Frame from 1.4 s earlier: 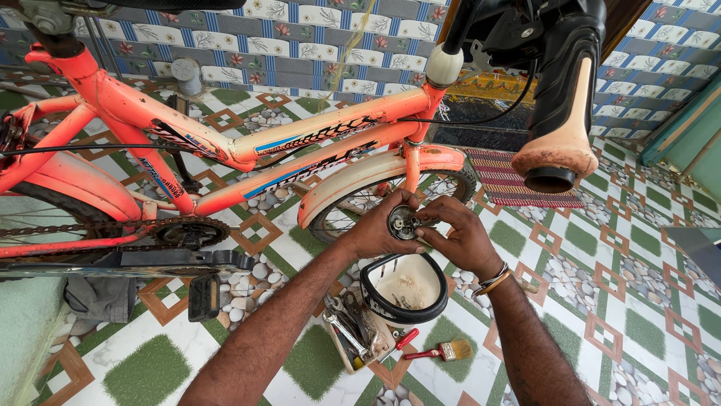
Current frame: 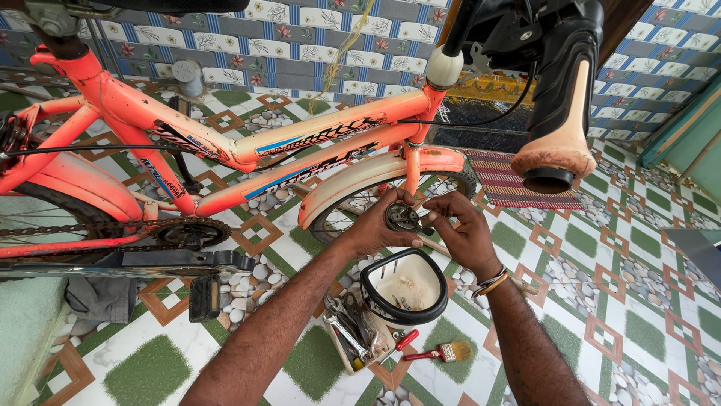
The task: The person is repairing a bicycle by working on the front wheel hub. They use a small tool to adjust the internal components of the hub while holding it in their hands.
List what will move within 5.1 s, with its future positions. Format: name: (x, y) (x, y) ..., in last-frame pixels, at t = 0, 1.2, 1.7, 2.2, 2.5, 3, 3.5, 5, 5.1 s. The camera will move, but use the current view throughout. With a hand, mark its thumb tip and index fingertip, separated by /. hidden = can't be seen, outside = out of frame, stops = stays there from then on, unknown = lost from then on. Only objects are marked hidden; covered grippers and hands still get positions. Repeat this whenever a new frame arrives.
round dark metal mechanism: (402, 218) (398, 213) (395, 206) (396, 199) (403, 199) (403, 192) stops
left hand: (418, 244)/(413, 205) (408, 233)/(410, 203) (410, 223)/(405, 193) (405, 215)/(396, 176) (418, 211)/(400, 181) (408, 204)/(402, 178) (414, 202)/(407, 172) (417, 201)/(411, 172) (419, 201)/(411, 175)
right hand: (432, 215)/(426, 206) (413, 229)/(409, 202) (413, 223)/(412, 199) (414, 216)/(416, 197) (422, 214)/(423, 197) (422, 219)/(428, 194) (420, 219)/(424, 195) (423, 213)/(418, 189) (422, 216)/(417, 191)

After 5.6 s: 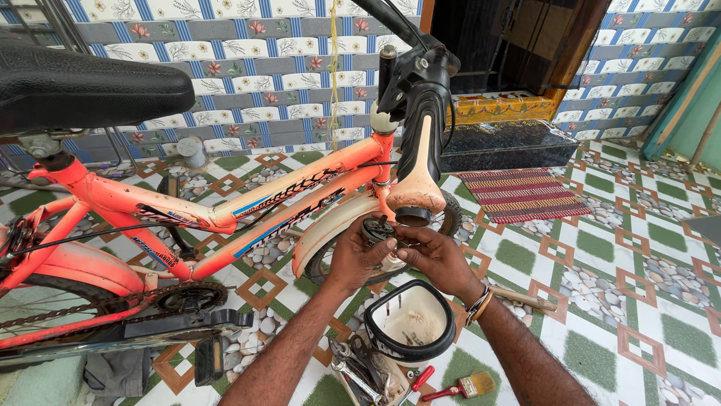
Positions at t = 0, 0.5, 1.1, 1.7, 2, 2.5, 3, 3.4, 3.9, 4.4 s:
round dark metal mechanism: (377, 229) (382, 233) (379, 235) (387, 238) (389, 239) (392, 241) (393, 242) stops
left hand: (392, 242)/(385, 220) (395, 246)/(390, 223) (392, 245)/(387, 222) (403, 252)/(395, 226) (403, 254)/(396, 226) (409, 257)/(400, 228) (407, 258)/(401, 228) (408, 262)/(409, 232) (404, 259)/(409, 230) (401, 258)/(411, 229)
right hand: (403, 254)/(397, 230) (406, 258)/(401, 234) (405, 257)/(398, 235) (416, 239)/(407, 228) (411, 245)/(404, 235) (414, 243)/(406, 236) (416, 239)/(408, 233) (414, 237)/(413, 231) (415, 244)/(413, 231) (416, 244)/(410, 237)

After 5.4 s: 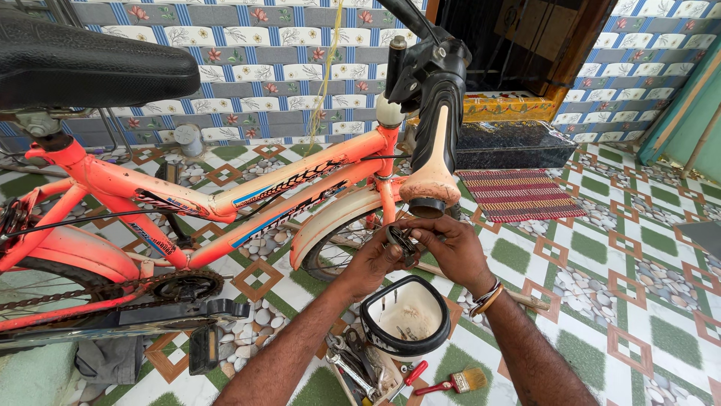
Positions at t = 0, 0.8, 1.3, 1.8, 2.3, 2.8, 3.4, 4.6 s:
left hand: (395, 247)/(409, 225) (409, 257)/(407, 219) stops
right hand: (414, 233)/(407, 224) (411, 232)/(416, 235) (414, 237)/(415, 227) (409, 246)/(409, 224) stops

